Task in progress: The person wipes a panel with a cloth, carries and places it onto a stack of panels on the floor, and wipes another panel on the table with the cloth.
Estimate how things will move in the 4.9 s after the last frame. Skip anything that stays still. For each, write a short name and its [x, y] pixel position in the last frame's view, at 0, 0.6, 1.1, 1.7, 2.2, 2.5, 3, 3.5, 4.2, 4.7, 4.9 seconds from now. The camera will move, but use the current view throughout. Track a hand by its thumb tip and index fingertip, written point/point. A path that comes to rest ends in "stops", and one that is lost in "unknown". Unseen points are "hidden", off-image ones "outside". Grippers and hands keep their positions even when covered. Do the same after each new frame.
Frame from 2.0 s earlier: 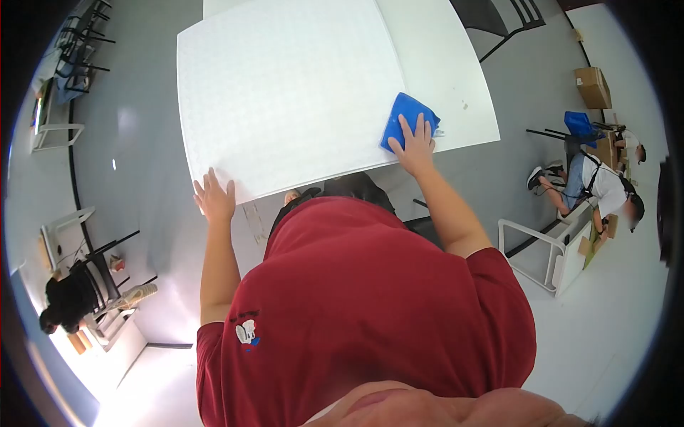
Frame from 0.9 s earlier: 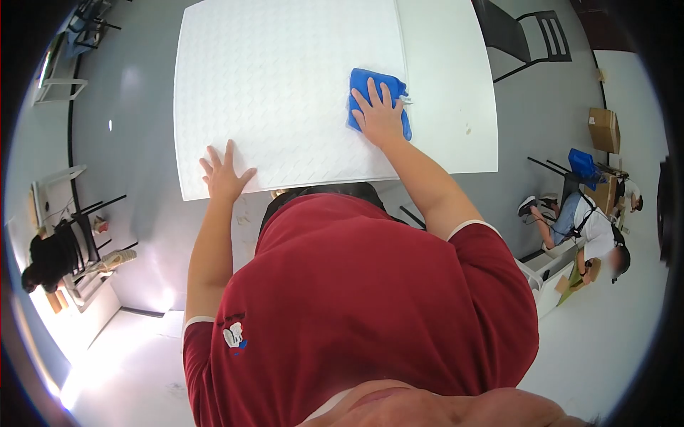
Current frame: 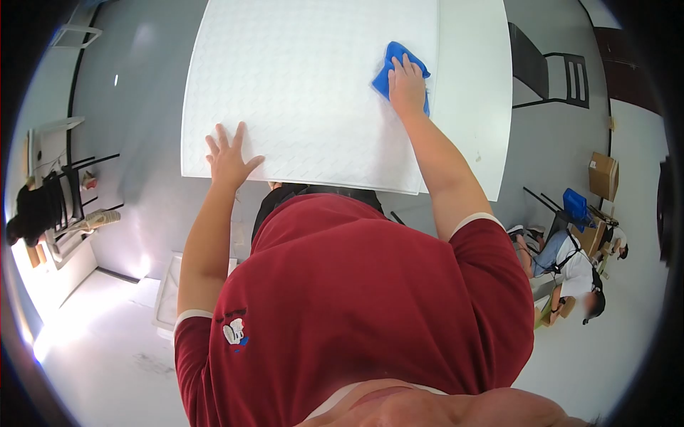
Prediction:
blue cloth: [401, 76] [347, 78] [315, 94] [315, 135] [387, 120] [407, 129] [410, 132] [370, 152] [276, 138] [210, 142] [215, 140]
white square panel: [310, 80] [305, 83] [311, 91] [318, 101] [316, 109] [315, 113] [313, 120] [287, 100] [250, 102] [247, 114] [247, 114]
right hand: [385, 73]/[389, 57] [327, 84]/[333, 63] [300, 113]/[294, 95] [309, 151]/[302, 133] [374, 135]/[377, 114] [408, 134]/[405, 125] [398, 140]/[402, 124] [353, 166]/[352, 146] [266, 155]/[257, 137] [228, 136]/[232, 112] [335, 123]/[354, 107]

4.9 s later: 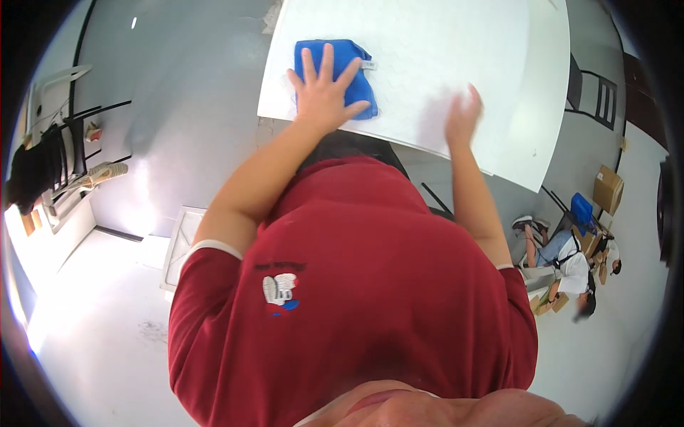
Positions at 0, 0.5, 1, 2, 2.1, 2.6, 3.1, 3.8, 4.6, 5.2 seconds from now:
blue cloth: [333, 78] [315, 76] [297, 75] outside outside outside outside outside [447, 36] [509, 80]
white square panel: [401, 59] [411, 54] [412, 47] [413, 35] [412, 38] [412, 42] [411, 45] [420, 43] [438, 44] [451, 61]
left hand: [361, 97]/[358, 62] [332, 86]/[334, 64] [300, 80]/[296, 56] outside outside outside [392, 4]/outside outside unknown
right hand: [454, 96]/[470, 86] [484, 133]/[504, 135] unknown

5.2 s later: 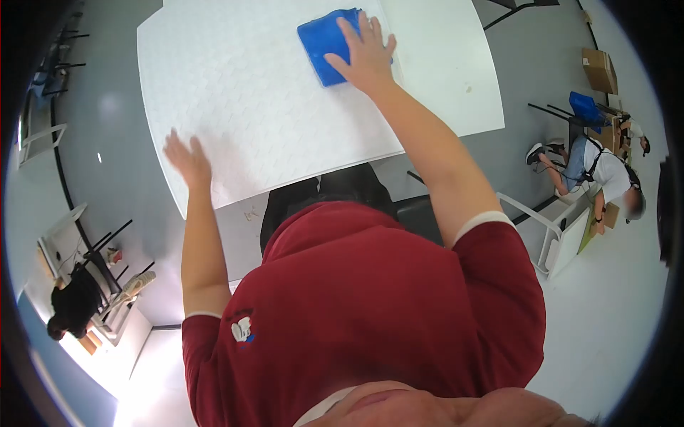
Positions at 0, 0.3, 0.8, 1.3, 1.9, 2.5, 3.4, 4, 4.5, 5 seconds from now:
blue cloth: [337, 46] [343, 46] [369, 37] [371, 58] [301, 118] [385, 128] [329, 122] [221, 167] [189, 191] [180, 163]
white square panel: [265, 85] [267, 87] [271, 87] [267, 95] [261, 105] [254, 108] [242, 115] [234, 124] [231, 107] [237, 86]
left hand: [194, 138]/[173, 129] [207, 168]/[182, 161] [214, 170]/[182, 162] unknown
right hand: [328, 56]/[342, 22] [321, 54]/[328, 28] [347, 35]/[359, 13] [352, 55]/[352, 36] [282, 130]/[276, 103] [368, 131]/[374, 107] [315, 122]/[316, 100] [214, 177]/[202, 161] [186, 207]/[173, 201] [172, 181]/[162, 168]

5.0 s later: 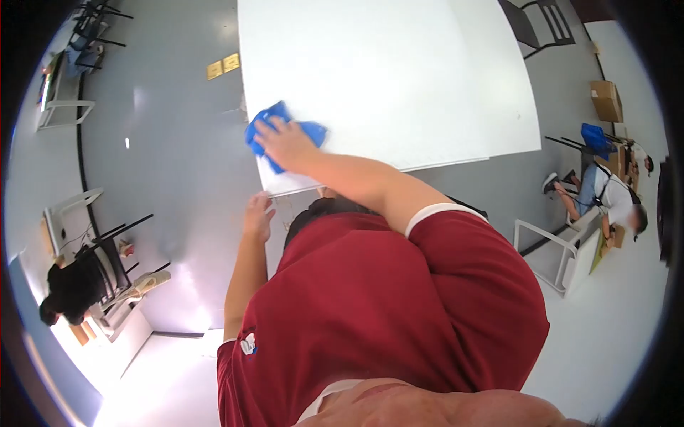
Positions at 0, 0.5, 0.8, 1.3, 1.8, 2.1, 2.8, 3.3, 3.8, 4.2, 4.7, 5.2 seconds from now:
blue cloth: [283, 135] [291, 87] [306, 63] [432, 44] [460, 60] [416, 93] [474, 122] [351, 137] [481, 138] [480, 145] [484, 144] [488, 143]
white square panel: [361, 77] [360, 81] [359, 76] [346, 74] [354, 80] [363, 79] [362, 86] [367, 77] [363, 78] [369, 71] stops
right hand: [268, 152]/[258, 136] [275, 102]/[268, 82] [289, 73]/[285, 54] [415, 40]/[424, 28] [451, 56]/[453, 45] [401, 102]/[399, 81] [463, 118]/[469, 103] [338, 156]/[328, 140] [472, 137]/[483, 125] [482, 142]/[491, 132] [488, 142]/[495, 132] [491, 134]/[492, 125]

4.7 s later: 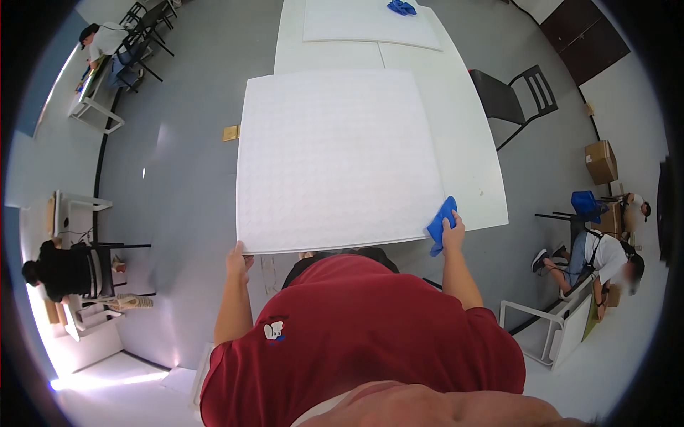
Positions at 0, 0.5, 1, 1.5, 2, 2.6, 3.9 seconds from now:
blue cloth: [441, 223] [446, 222] [451, 220] hidden hidden hidden [193, 307]
white square panel: [336, 158] [335, 156] [335, 162] [330, 173] [330, 167] [293, 202] [260, 373]
left hand: [238, 241]/[245, 245] [244, 246]/[251, 249] [249, 250]/[254, 252] [270, 254]/[272, 258] [262, 225]/[266, 230] [231, 269]/[237, 271] [312, 393]/[320, 389]
right hand: [444, 221]/[453, 211] [449, 213]/[452, 205] [451, 206]/[451, 202] [438, 187]/[438, 193] [438, 183]/[441, 191] [430, 179]/[438, 188] [192, 323]/[192, 305]

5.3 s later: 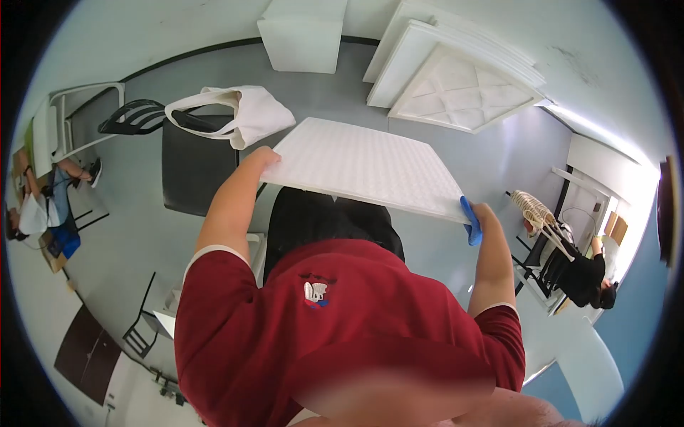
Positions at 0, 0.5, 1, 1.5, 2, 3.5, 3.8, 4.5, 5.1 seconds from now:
blue cloth: [470, 220] [462, 200] [467, 195] [411, 162] [405, 149] hidden [271, 76] [262, 29] outside
white square panel: [363, 165] [366, 152] [372, 149] [360, 139] [351, 132] [284, 104] [229, 82] [227, 59] [248, 41]
black chair with a white tote bag on it: [196, 160] [196, 160] [196, 160] [196, 160] [196, 160] [163, 184] [164, 183] [170, 185] [170, 185]
left hand: [280, 161]/[273, 163] [294, 143]/[285, 142] [310, 139]/[299, 139] [307, 136]/[303, 135] [310, 116]/[305, 118] [89, 159]/[98, 157] [89, 157]/[97, 155] [98, 176]/[107, 172] [210, 238]/[216, 240]
right hand: [464, 198]/[466, 216] [456, 183]/[457, 197] [463, 178]/[463, 188] [414, 181]/[415, 149] [412, 161]/[407, 145] [325, 127]/[326, 111] [266, 84]/[267, 73] [259, 37]/[255, 30] [271, 4]/outside

